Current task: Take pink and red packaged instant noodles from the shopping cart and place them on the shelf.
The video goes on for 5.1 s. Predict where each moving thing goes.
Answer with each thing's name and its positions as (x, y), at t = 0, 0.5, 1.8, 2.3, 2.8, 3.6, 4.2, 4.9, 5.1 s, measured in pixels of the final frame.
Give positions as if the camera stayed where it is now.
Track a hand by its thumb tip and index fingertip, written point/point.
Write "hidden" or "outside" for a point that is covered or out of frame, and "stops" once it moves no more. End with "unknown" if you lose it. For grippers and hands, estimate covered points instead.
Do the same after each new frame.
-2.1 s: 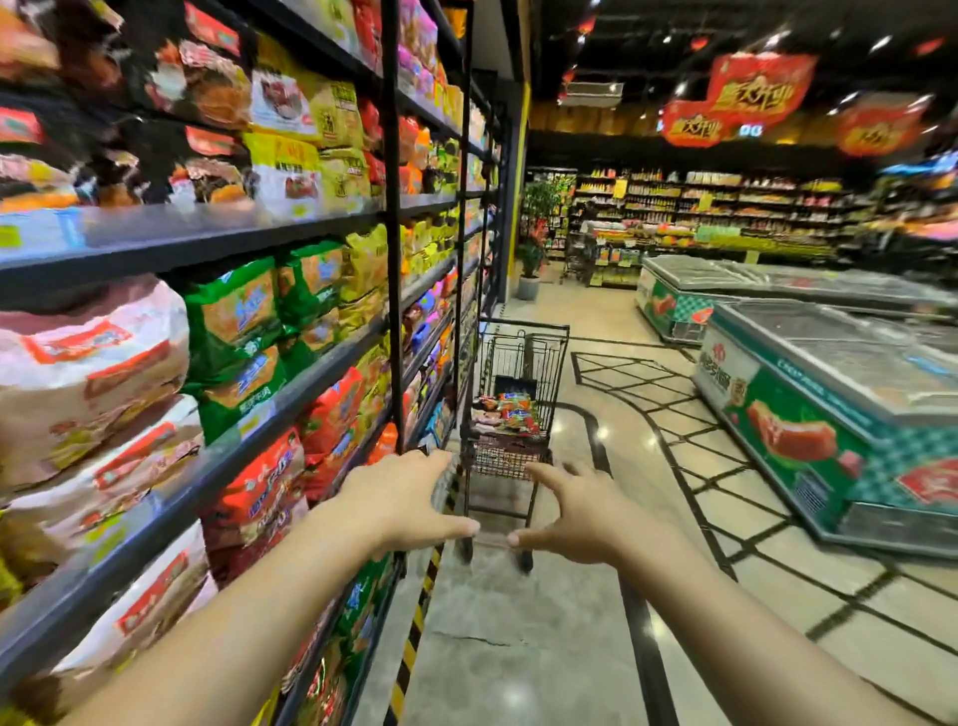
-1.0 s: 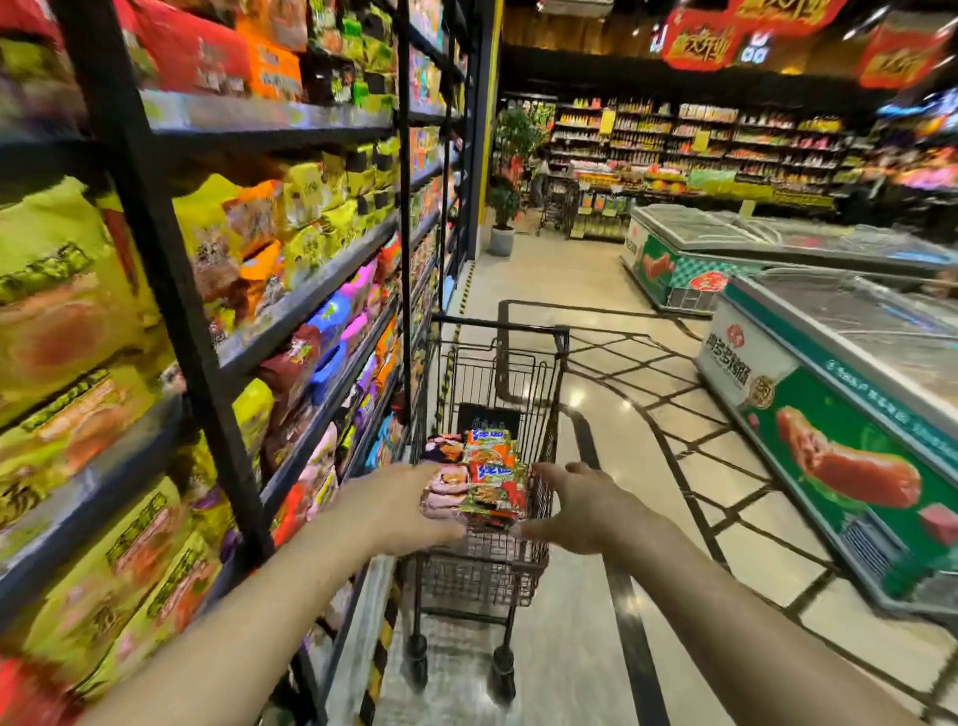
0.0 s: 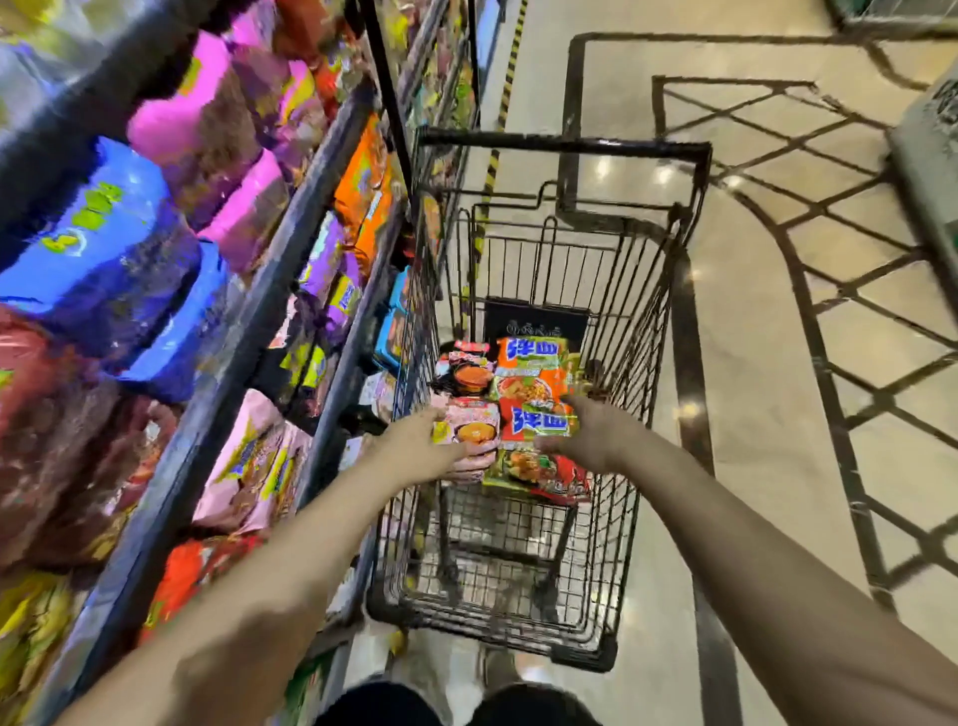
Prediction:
pink instant noodle packet: (467, 427) (467, 421) (474, 415) (478, 334) (343, 237) hidden hidden hidden hidden
red and green instant noodle packet: (540, 446) (542, 440) (556, 421) (595, 330) (601, 251) hidden hidden hidden hidden
left hand: (474, 446)/(444, 414) (471, 435)/(444, 428) (464, 414)/(452, 399) (450, 353)/(436, 316) (209, 309)/(191, 197) unknown
right hand: (532, 439)/(566, 386) (537, 454)/(569, 458) (562, 430)/(581, 419) (610, 334)/(638, 313) (644, 284)/(697, 214) unknown

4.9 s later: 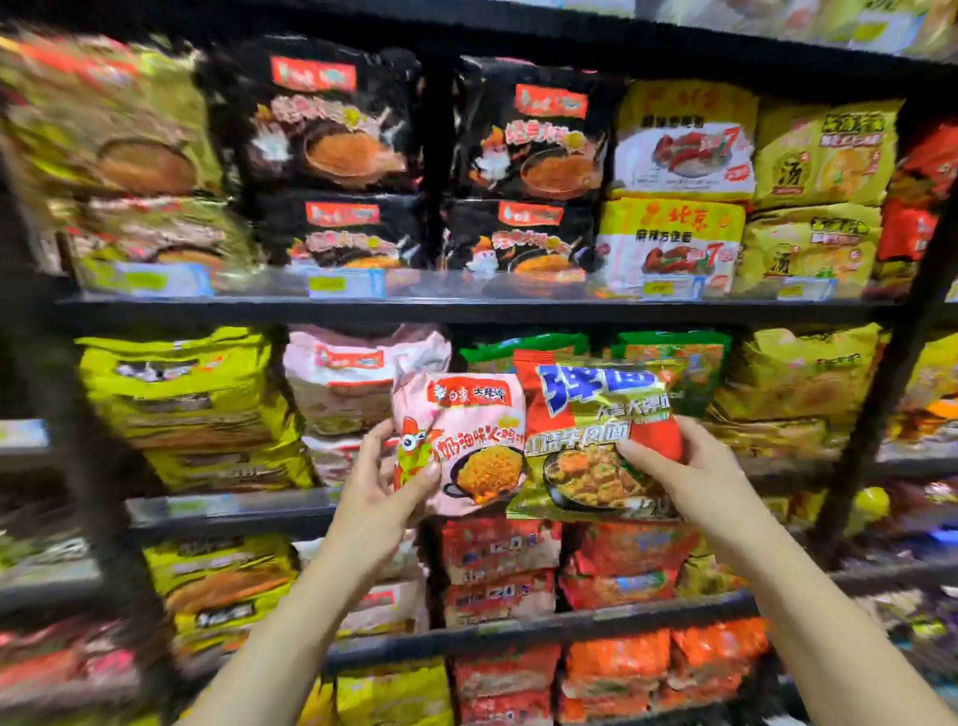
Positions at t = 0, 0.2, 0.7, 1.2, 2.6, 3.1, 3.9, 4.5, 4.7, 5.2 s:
pink instant noodle packet: (460, 443) (309, 459) outside outside outside outside outside outside outside outside
red and green instant noodle packet: (596, 437) (448, 440) outside outside outside outside outside outside outside outside
left hand: (423, 475)/(404, 433) (265, 499)/(242, 451) outside outside outside outside outside outside outside outside
right hand: (609, 444)/(622, 426) (473, 447)/(487, 425) (42, 460)/(96, 432) outside outside outside outside outside outside outside

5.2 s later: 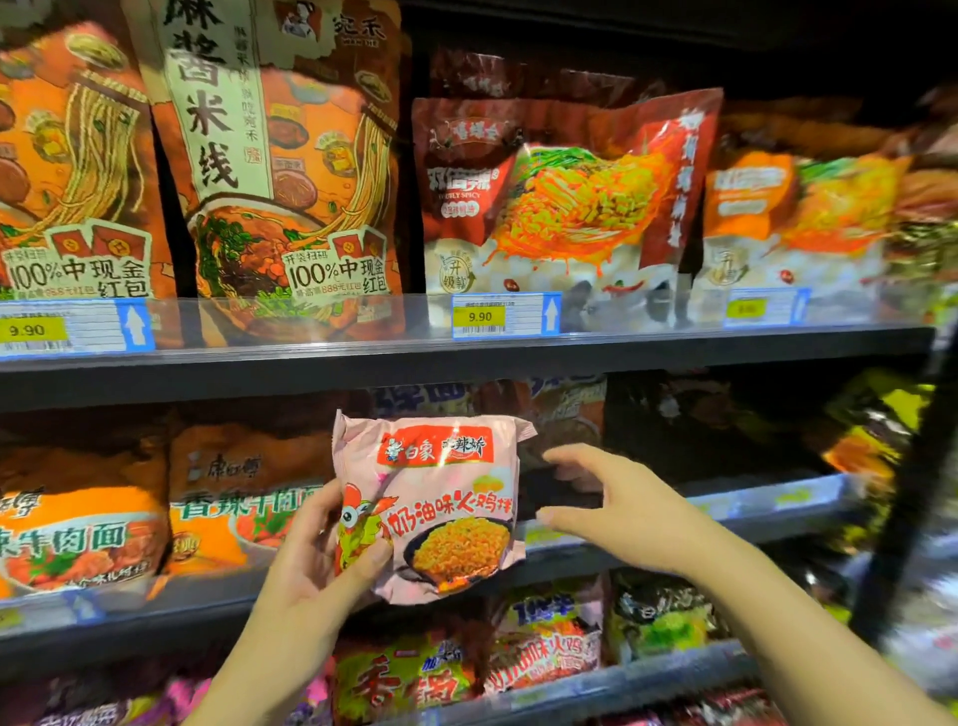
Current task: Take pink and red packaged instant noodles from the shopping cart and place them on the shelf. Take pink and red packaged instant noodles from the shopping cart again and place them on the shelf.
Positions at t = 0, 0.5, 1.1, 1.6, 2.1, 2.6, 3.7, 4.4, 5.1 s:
pink instant noodle packet: (428, 506) (676, 487) (779, 437) (697, 416) (677, 411) (667, 412) (655, 411) (697, 406) hidden
left hand: (403, 550)/(374, 483) (622, 534)/(581, 467) (729, 467)/(716, 419) (635, 446)/(610, 450) (643, 437)/(627, 415) (635, 448)/(625, 436) (648, 452)/(618, 419) (798, 496)/(736, 434) outside
right hand: (537, 519)/(543, 453) (711, 508)/(696, 463) (783, 452)/(762, 412) (726, 442)/(749, 450) (686, 426)/(678, 398) (665, 410)/(665, 393) (667, 427)/(660, 390) (825, 470)/(814, 420) outside

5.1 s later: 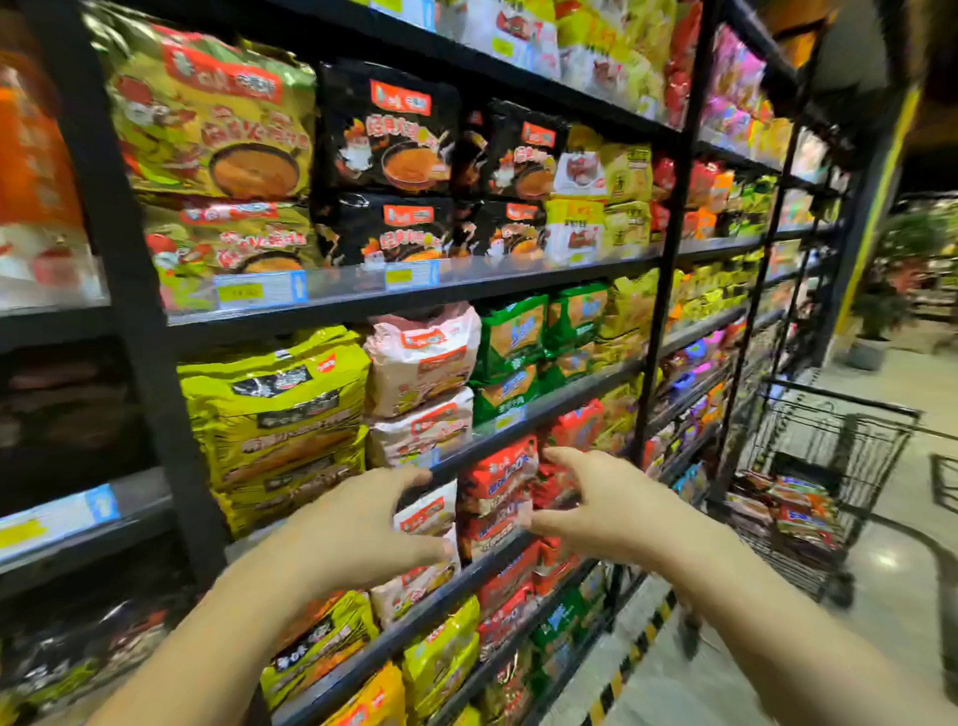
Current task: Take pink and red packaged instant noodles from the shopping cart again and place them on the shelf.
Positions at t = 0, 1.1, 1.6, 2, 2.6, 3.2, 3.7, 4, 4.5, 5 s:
pink instant noodle packet: (748, 509) (748, 509) (748, 509) (748, 509) (748, 509) (757, 512) (756, 514) (760, 511) (786, 461) (819, 378)
red and green instant noodle packet: (805, 527) (805, 527) (805, 527) (805, 527) (805, 527) (812, 528) (812, 535) (808, 527) (839, 460) (884, 370)
left hand: (460, 539)/(441, 459) (765, 438)/(751, 420) (815, 418)/(796, 407) (811, 417)/(793, 412) (786, 459)/(770, 456) (756, 506)/(744, 504) (758, 508)/(743, 502) (766, 505)/(758, 502) (781, 453)/(775, 445) (817, 372)/(799, 365)
right hand: (515, 514)/(543, 441) (816, 451)/(846, 437) (859, 423)/(880, 414) (843, 429)/(855, 426) (820, 463)/(835, 471) (811, 519)/(835, 540) (806, 525)/(830, 543) (814, 526)/(826, 532) (843, 455)/(855, 462) (891, 365)/(904, 369)

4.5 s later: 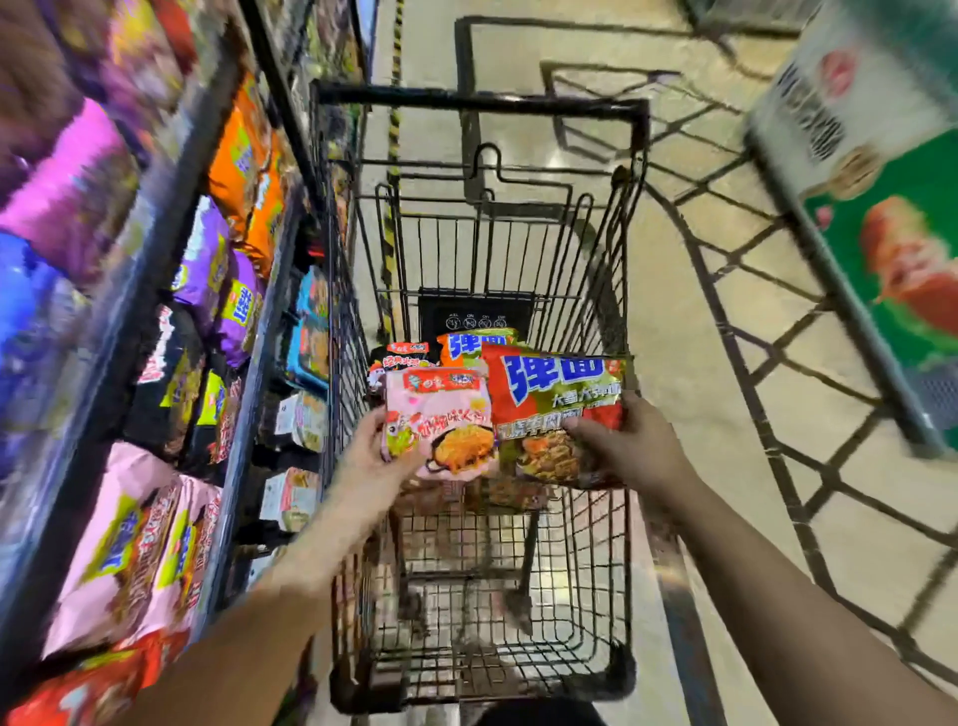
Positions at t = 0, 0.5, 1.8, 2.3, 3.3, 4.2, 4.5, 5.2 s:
pink instant noodle packet: (439, 424) (478, 252) hidden hidden hidden hidden hidden hidden
red and green instant noodle packet: (557, 416) (940, 222) hidden hidden hidden hidden hidden hidden
left hand: (426, 450)/(400, 410) (489, 358)/(346, 207) unknown
right hand: (568, 416)/(587, 401) outside unknown

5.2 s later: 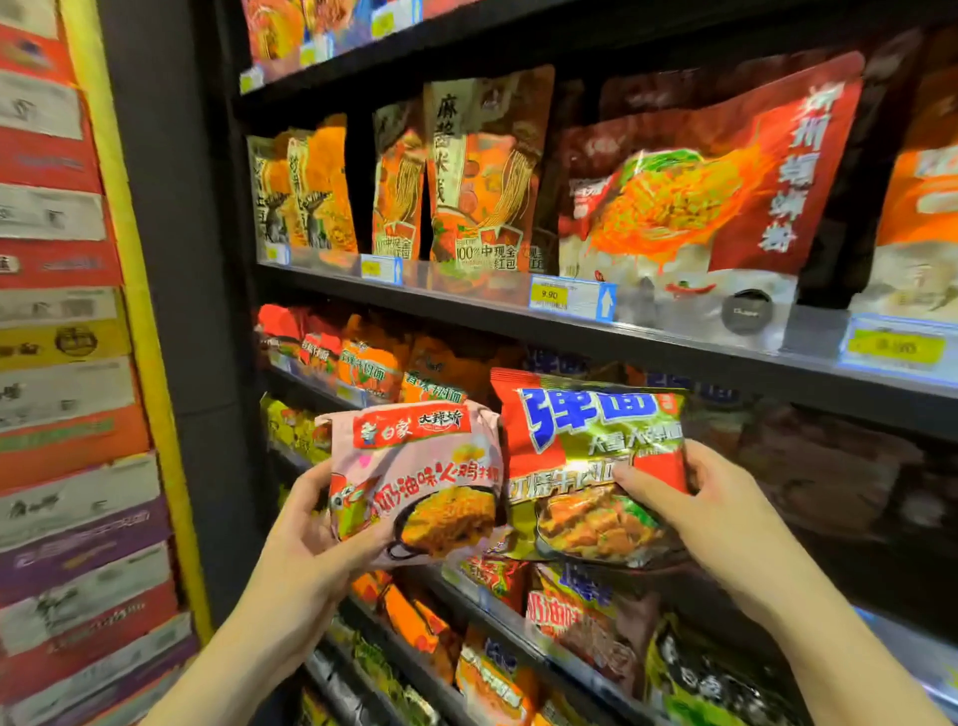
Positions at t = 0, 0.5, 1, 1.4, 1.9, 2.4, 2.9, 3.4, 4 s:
pink instant noodle packet: (415, 482) (401, 395) (392, 382) (457, 399) (690, 490) (819, 518) (821, 469) (815, 485) (827, 505)
red and green instant noodle packet: (590, 469) (554, 407) (529, 405) (543, 411) stops
left hand: (388, 530)/(368, 465) (374, 432)/(378, 381) (372, 416)/(384, 371) (440, 444)/(472, 396) (661, 538)/(662, 470) (776, 539)/(758, 457) (779, 451)/(764, 417) (760, 492)/(738, 481) (728, 491)/(700, 499)
right hand: (612, 468)/(624, 454) (565, 396)/(597, 431) (539, 409)/(553, 442) (569, 428)/(654, 418) (769, 565)/(836, 524) (889, 569)/(910, 551) (883, 485)/(905, 475) (844, 511)/(886, 498) (926, 558)/(928, 568)

